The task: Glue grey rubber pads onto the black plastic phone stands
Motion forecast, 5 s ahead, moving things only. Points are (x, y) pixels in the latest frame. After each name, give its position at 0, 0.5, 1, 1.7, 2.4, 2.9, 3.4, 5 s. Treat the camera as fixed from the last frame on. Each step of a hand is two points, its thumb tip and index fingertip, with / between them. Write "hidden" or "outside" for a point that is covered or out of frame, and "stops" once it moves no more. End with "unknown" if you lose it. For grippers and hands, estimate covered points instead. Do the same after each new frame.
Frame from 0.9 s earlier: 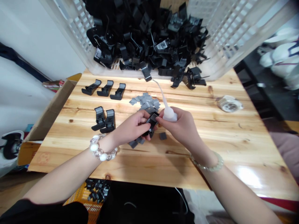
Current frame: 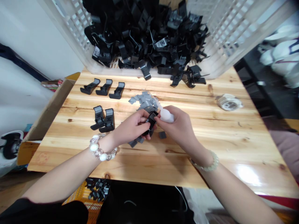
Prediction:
white glue bottle with long nozzle: (166, 115) (167, 114) (171, 110) (172, 110) (169, 112) (167, 114) (178, 110) (194, 103)
black plastic phone stand: (150, 123) (151, 123) (152, 123) (152, 124) (151, 128) (150, 129) (146, 125) (138, 125)
left hand: (153, 124)/(151, 121) (153, 125)/(152, 121) (154, 128)/(154, 124) (155, 129)/(154, 124) (154, 124)/(152, 126) (156, 124)/(152, 123) (149, 116)/(149, 115) (149, 109)/(141, 110)
right hand: (157, 118)/(159, 119) (155, 117)/(160, 116) (153, 120)/(162, 115) (154, 120)/(164, 116) (154, 124)/(162, 118) (152, 125)/(160, 119) (169, 109)/(169, 110) (188, 110)/(188, 109)

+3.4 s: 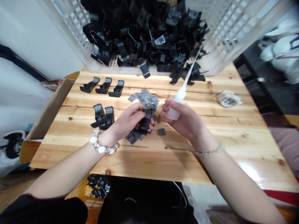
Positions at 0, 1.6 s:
white glue bottle with long nozzle: (176, 106) (192, 99)
black plastic phone stand: (145, 122) (137, 121)
left hand: (148, 113)/(148, 112) (148, 106)/(140, 107)
right hand: (168, 105)/(168, 107) (186, 106)/(187, 105)

